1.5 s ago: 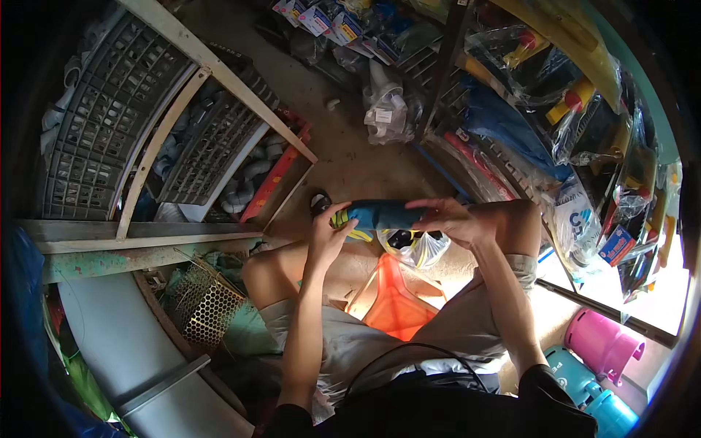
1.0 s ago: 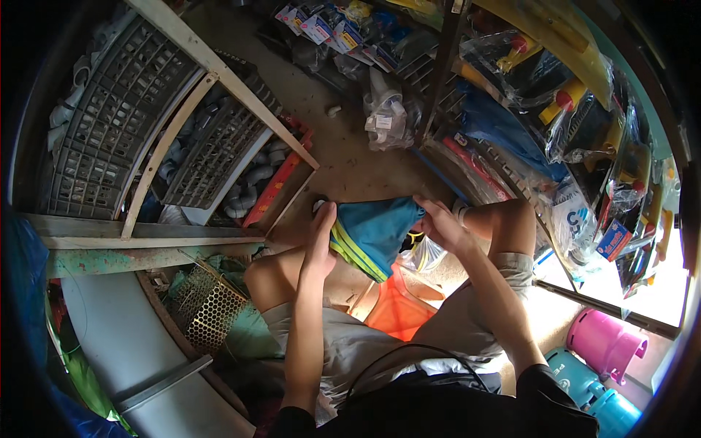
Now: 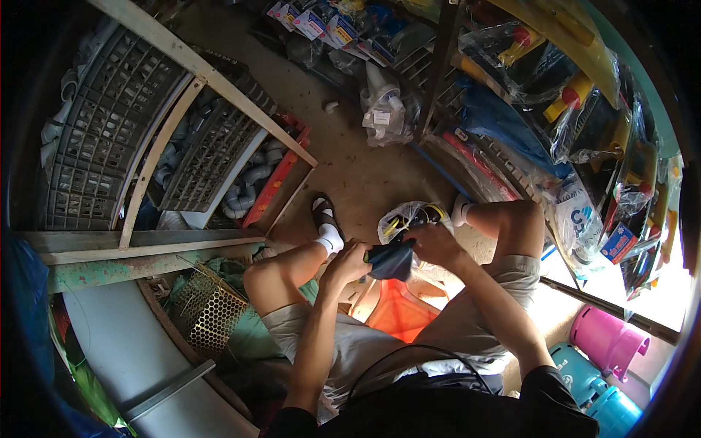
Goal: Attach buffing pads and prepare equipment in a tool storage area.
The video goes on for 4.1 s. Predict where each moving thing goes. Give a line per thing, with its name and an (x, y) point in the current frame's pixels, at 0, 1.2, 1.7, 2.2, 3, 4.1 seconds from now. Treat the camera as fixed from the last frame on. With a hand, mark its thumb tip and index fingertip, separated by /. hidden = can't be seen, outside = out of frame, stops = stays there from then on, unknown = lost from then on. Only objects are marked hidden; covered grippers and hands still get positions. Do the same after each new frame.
teal cloth with yellow-green stripes: (390, 261) (383, 222) (403, 214) (467, 187) (461, 185) (422, 227)
black and yellow buffing pad pair: hidden hidden hidden (399, 239) (393, 202) (376, 217)
left hand: (369, 267)/(370, 248) (376, 214)/(381, 206) (393, 220)/(383, 197) (410, 251)/(411, 243) (383, 205)/(387, 195) (353, 200)/(377, 193)
right hand: (414, 247)/(404, 238) (386, 240)/(382, 216) (407, 210)/(401, 203) (473, 178)/(467, 172) (470, 176)/(460, 172) (424, 240)/(426, 211)

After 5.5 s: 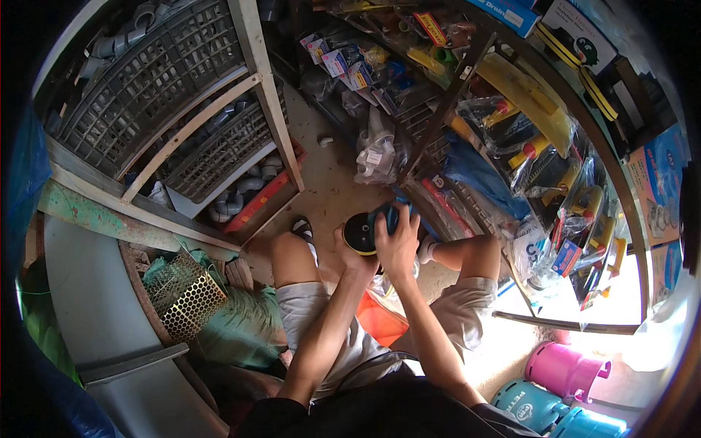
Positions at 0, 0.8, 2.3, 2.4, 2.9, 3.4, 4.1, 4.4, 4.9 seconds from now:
teal cloth with yellow-green stripes: (390, 218) (400, 226) (372, 221) (380, 222) (396, 212) (395, 227) (375, 227) (402, 229) (435, 235)
black and yellow buffing pad pair: (360, 233) (375, 236) (359, 233) (366, 237) (374, 241) (362, 238) (365, 233) (366, 231) (388, 238)
left hand: (339, 226)/(364, 214) (356, 216)/(366, 217) (359, 220)/(377, 214) (355, 223)/(370, 217) (355, 225)/(372, 220) (341, 225)/(366, 215) (353, 218)/(371, 219) (347, 214)/(369, 210) (365, 212)/(390, 222)
right hand: (379, 220)/(392, 208) (394, 235)/(393, 222) (368, 228)/(372, 213) (375, 225)/(379, 211) (392, 205)/(396, 195) (389, 232)/(391, 220) (369, 241)/(370, 226) (398, 227)/(403, 217) (433, 225)/(430, 217)

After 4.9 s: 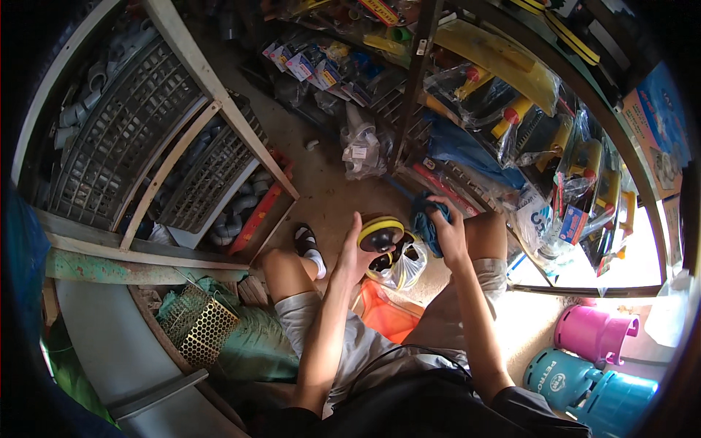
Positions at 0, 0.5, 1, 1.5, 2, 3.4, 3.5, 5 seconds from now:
teal cloth with yellow-green stripes: (429, 222) (379, 254) (380, 241) (380, 229) (396, 215) (370, 231) (372, 232) (372, 255)
black and yellow buffing pad pair: (381, 234) (381, 226) (371, 225) (373, 239) (382, 235) (363, 250) (363, 249) (360, 236)
left hand: (352, 213)/(382, 217) (352, 216)/(380, 216) (350, 215)/(378, 213) (357, 220)/(376, 217) (367, 224)/(379, 214) (342, 233)/(366, 230) (345, 231)/(368, 228) (342, 223)/(367, 220)
right hand: (424, 214)/(420, 205) (379, 253)/(380, 239) (381, 258)/(377, 239) (379, 236)/(379, 221) (387, 226)/(391, 213) (365, 245)/(366, 230) (366, 247)/(368, 232) (371, 259)/(374, 243)

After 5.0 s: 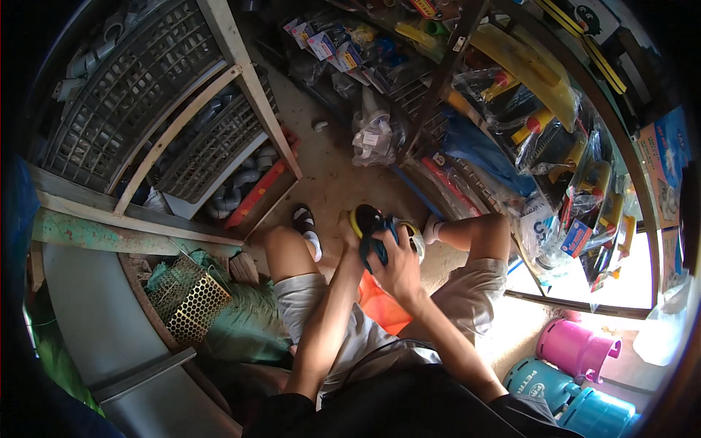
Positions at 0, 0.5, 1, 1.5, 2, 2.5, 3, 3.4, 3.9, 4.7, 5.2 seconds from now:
teal cloth with yellow-green stripes: (378, 243) (393, 213) (402, 218) (404, 214) (394, 240) (415, 245) (407, 234) (416, 236) (448, 224) (420, 228) (419, 243)
black and yellow buffing pad pair: (366, 222) (382, 242) (384, 233) (387, 238) (361, 225) (380, 229) (372, 237) (386, 261) (409, 246) (385, 241) (384, 249)
left hand: (348, 207)/(375, 207) (364, 214)/(378, 217) (374, 211)/(386, 206) (372, 214)/(384, 207) (342, 212)/(364, 202) (362, 209)/(377, 210) (366, 216)/(375, 218) (384, 229)/(390, 234) (402, 236)/(401, 222) (377, 223)/(384, 220) (382, 220)/(390, 215)
right hand: (377, 247)/(382, 230) (391, 211)/(393, 198) (405, 207)/(408, 201) (397, 220)/(404, 206) (396, 232)/(399, 222) (415, 239)/(418, 228) (409, 229)/(413, 220) (412, 235)/(417, 225) (446, 217)/(450, 215) (412, 231)/(422, 222) (417, 239)/(426, 231)

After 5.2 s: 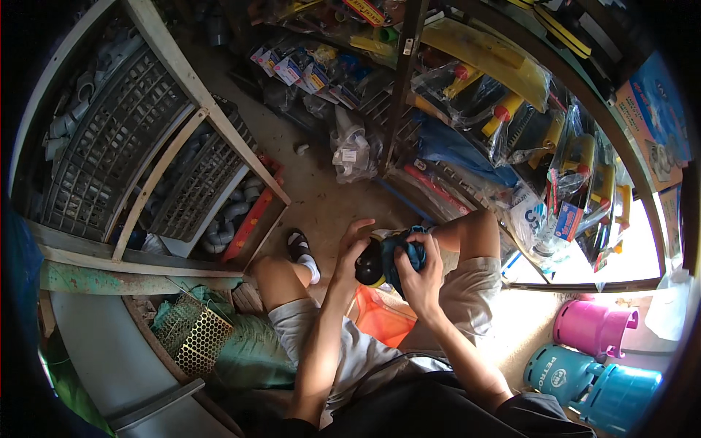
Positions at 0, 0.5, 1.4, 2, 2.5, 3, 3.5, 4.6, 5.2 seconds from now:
teal cloth with yellow-green stripes: (403, 254) (391, 264) (388, 251) (394, 244) (406, 236) (402, 234) (396, 255) (361, 247) hidden
black and yellow buffing pad pair: (371, 264) (366, 268) (363, 248) (364, 251) (380, 254) (384, 267) (369, 260) (557, 6) (637, 154)
left hand: (365, 236)/(373, 230) (354, 237)/(376, 239) (354, 232)/(366, 224) (363, 237)/(366, 227) (372, 233)/(382, 233) (376, 249)/(381, 240) (359, 240)/(362, 237) (589, 10)/outside (647, 133)/(642, 118)
right hand: (400, 251)/(408, 241) (380, 272)/(389, 259) (378, 259)/(387, 246) (389, 244)/(396, 232) (403, 234)/(410, 223) (395, 237)/(403, 226) (392, 249)/(397, 239) (360, 258)/(358, 241) (352, 254)/(349, 240)

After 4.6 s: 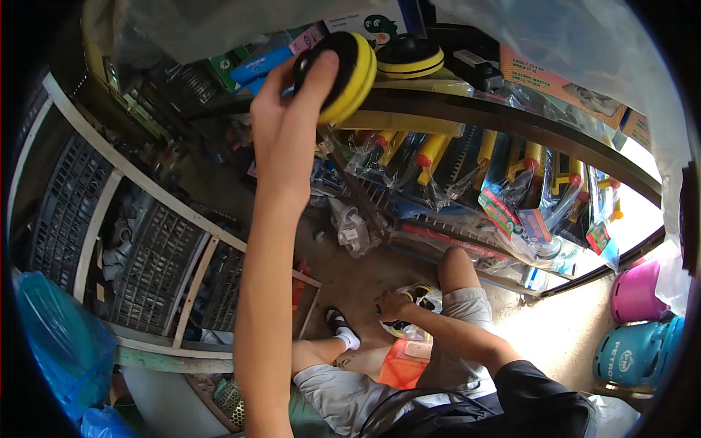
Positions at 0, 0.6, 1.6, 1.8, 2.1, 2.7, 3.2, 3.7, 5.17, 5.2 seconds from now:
teal cloth with yellow-green stripes: (379, 309) hidden (393, 288) stops
black and yellow buffing pad pair: (337, 78) (555, 114) hidden hidden hidden hidden hidden hidden hidden hidden
left hand: (343, 61)/(319, 52) (550, 81)/(542, 67) outside outside outside outside outside outside outside/(376, 421) outside/(375, 419)
right hand: (379, 318)/(376, 305) (370, 318)/(367, 306) (390, 295)/(389, 286) (387, 294)/(386, 286) (387, 294)/(386, 285) (394, 294)/(392, 286) (396, 298)/(393, 289) (391, 295)/(390, 286) stops

